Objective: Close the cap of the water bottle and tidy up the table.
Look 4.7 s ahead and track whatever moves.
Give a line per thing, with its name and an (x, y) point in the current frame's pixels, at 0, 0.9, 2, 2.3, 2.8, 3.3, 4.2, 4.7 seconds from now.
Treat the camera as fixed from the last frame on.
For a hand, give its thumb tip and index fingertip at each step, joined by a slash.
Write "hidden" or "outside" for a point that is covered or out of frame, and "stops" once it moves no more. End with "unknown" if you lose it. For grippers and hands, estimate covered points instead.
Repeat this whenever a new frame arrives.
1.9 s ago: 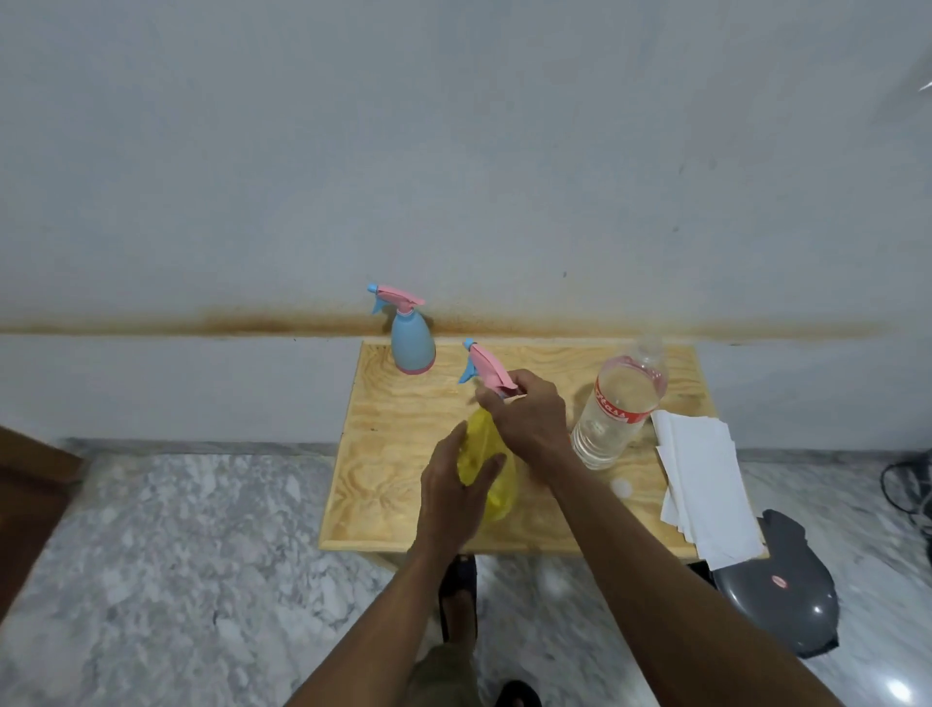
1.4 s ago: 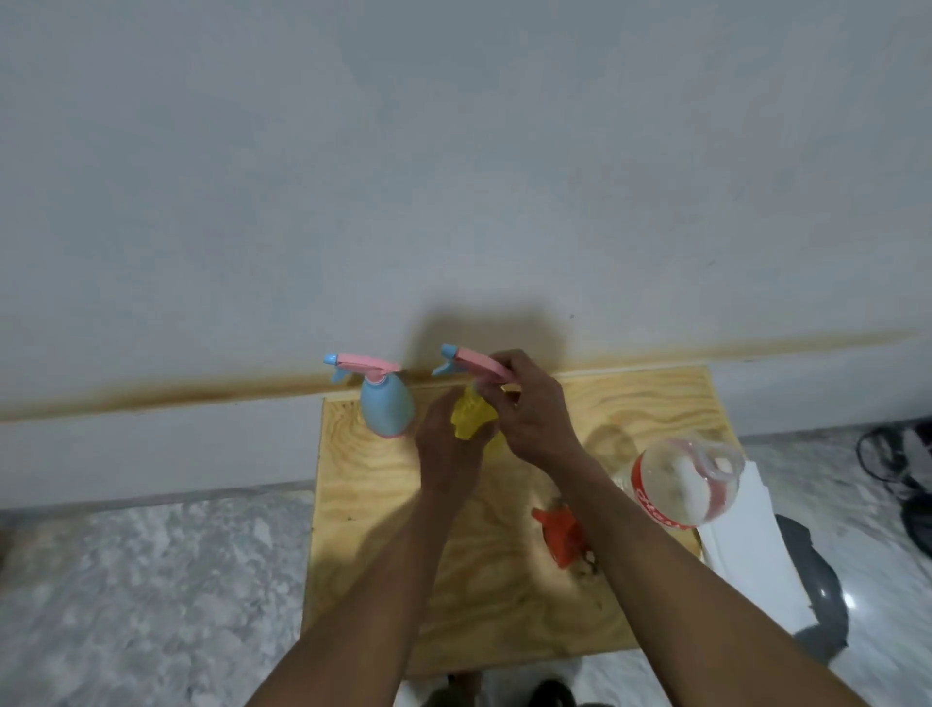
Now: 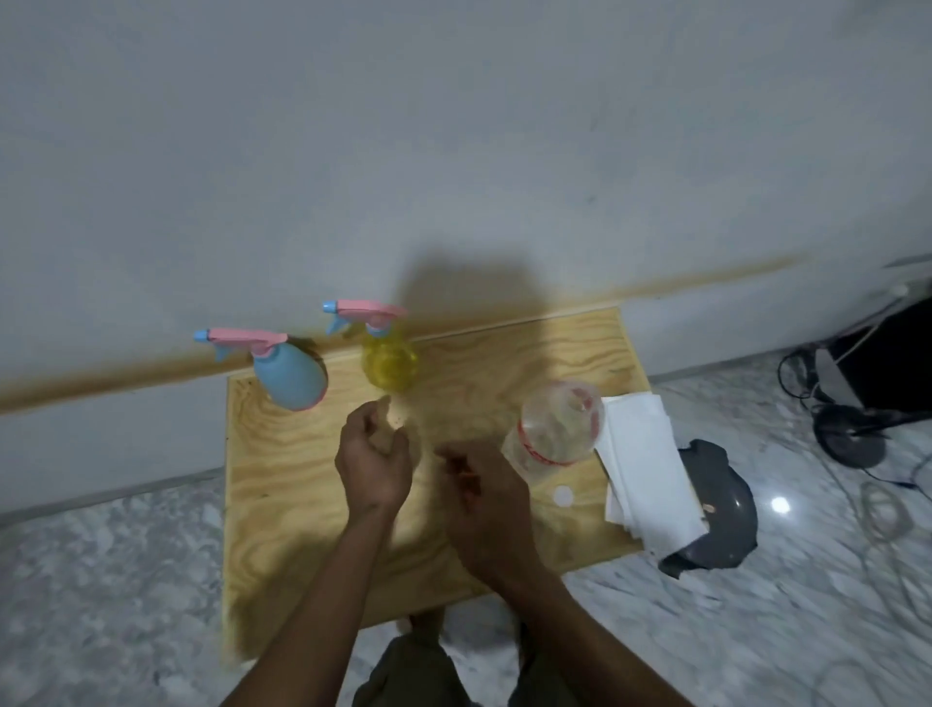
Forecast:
clear water bottle with red label: (553, 429) (553, 425) (564, 448) (566, 449) (567, 450) (563, 444) (557, 436) (581, 426)
white bottle cap: (562, 497) (564, 493) (591, 397) (592, 395) (585, 392) (582, 391) (574, 389) (626, 366)
red funnel: (463, 475) (463, 475) (463, 475) (463, 475) (463, 475) (463, 475) (457, 468) (459, 418)
left hand: (398, 432)/(380, 404) (597, 438)/(538, 379) (614, 446)/(551, 387) (626, 443)/(553, 387) (621, 443)/(555, 388) (488, 474)/(463, 434) (480, 455)/(454, 458) (455, 400)/(426, 393)
right hand: (449, 470)/(439, 451) (566, 500)/(567, 485) (582, 408)/(574, 369) (586, 408)/(579, 376) (569, 407)/(574, 383) (573, 417)/(573, 380) (563, 412)/(566, 376) (622, 380)/(617, 347)

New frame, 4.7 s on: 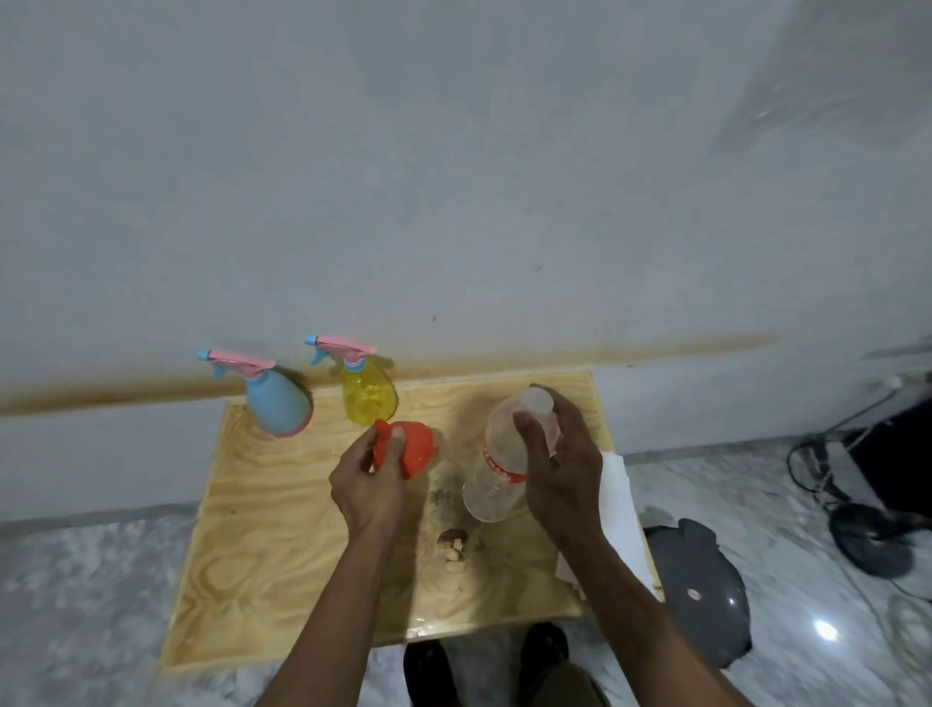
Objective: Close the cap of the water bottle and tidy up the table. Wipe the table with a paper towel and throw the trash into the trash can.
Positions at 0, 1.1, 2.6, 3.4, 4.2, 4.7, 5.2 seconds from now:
clear water bottle with red label: (508, 459) (559, 353) stops
white bottle cap: (537, 401) (586, 277) stops
red funnel: (408, 446) (495, 384) (485, 396) stops
white paper towel sheet: (622, 518) (622, 518) (622, 518) (615, 519) (559, 500) (457, 468) (409, 451)
left hand: (401, 426)/(380, 420) (502, 380)/(484, 368) (529, 560)/(505, 537) (521, 567)/(501, 538) (516, 568)/(499, 539) (314, 545)/(293, 522) (274, 549)/(262, 520)
right hand: (528, 411)/(535, 386) (575, 286)/(584, 274) (584, 532)/(601, 519) (646, 494)/(643, 499) (579, 475)/(580, 477) (479, 472)/(468, 440) (388, 482)/(410, 447)

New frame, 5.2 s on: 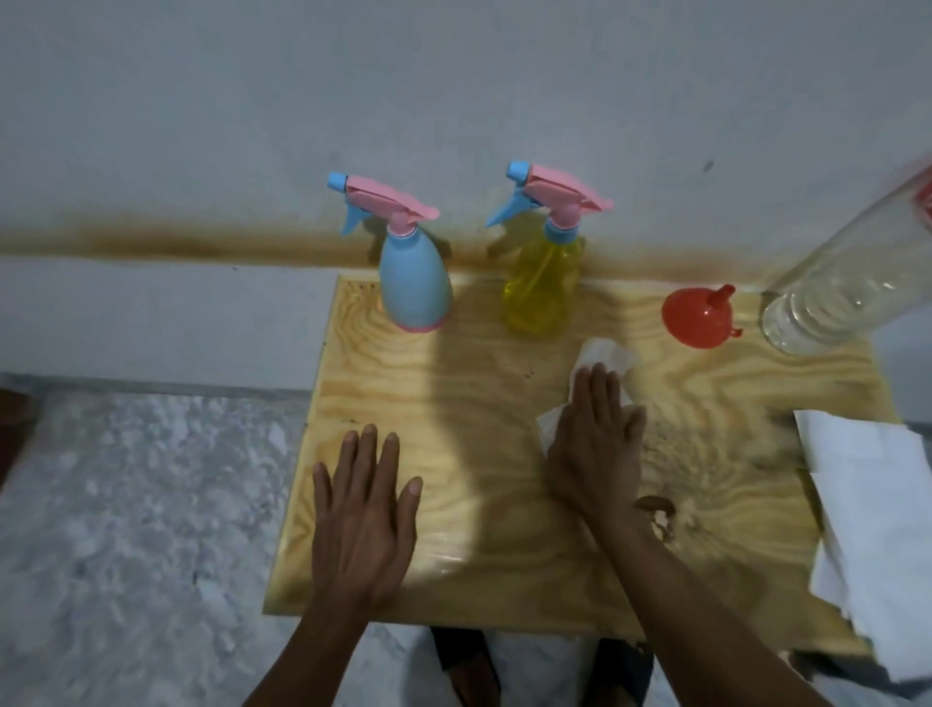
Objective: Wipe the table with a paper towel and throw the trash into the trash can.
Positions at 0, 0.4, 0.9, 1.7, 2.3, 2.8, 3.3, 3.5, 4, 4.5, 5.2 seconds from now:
white paper towel sheet: (590, 379) (485, 352) (441, 397) (604, 445) (439, 471) (609, 490) (741, 660) outside outside outside outside
left hand: (409, 482)/(388, 439) (396, 484)/(375, 438) (405, 512)/(386, 466) (403, 524)/(388, 475) (374, 523)/(361, 476) (475, 565)/(453, 505) (636, 684)/(582, 581) outside/(720, 617) outside outside outside
right hand: (567, 418)/(589, 372) (460, 412)/(468, 356) (467, 483)/(448, 431) (574, 540)/(576, 476) (461, 581)/(440, 509) (624, 606)/(609, 528) outside/(761, 662) outside outside outside outside

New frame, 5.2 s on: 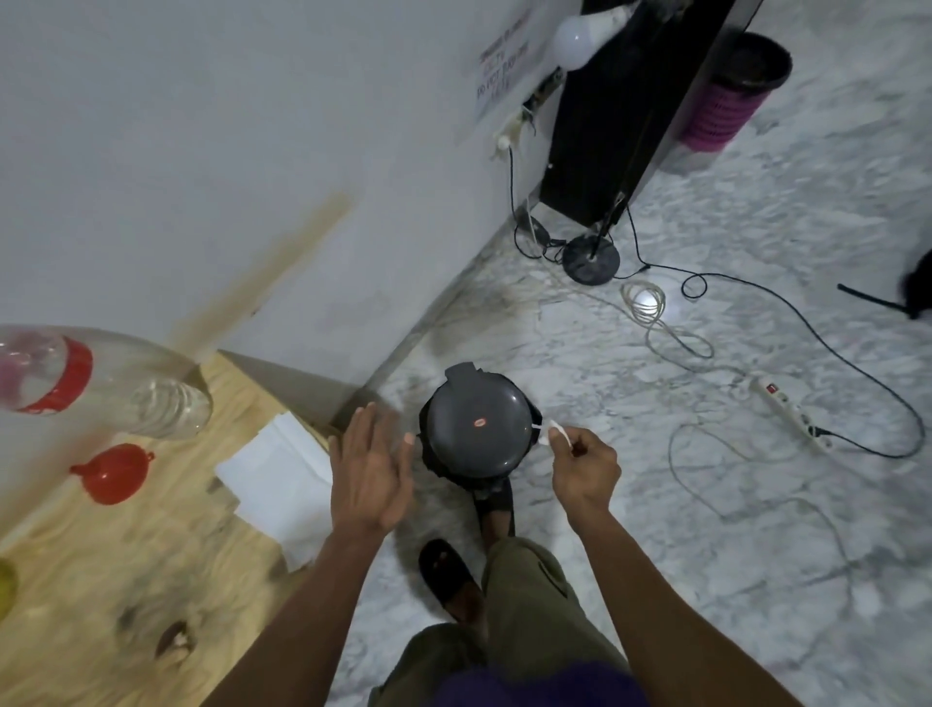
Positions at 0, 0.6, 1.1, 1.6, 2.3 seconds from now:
white paper towel sheet: (555, 431) (580, 408) (508, 409) hidden hidden
left hand: (406, 433)/(389, 419) (416, 398)/(396, 388) (458, 416)/(431, 405) (458, 404)/(433, 388) (388, 482)/(367, 468)
right hand: (554, 428)/(553, 435) (577, 405)/(573, 419) (511, 411)/(518, 416) (506, 406)/(526, 405) (467, 436)/(485, 448)

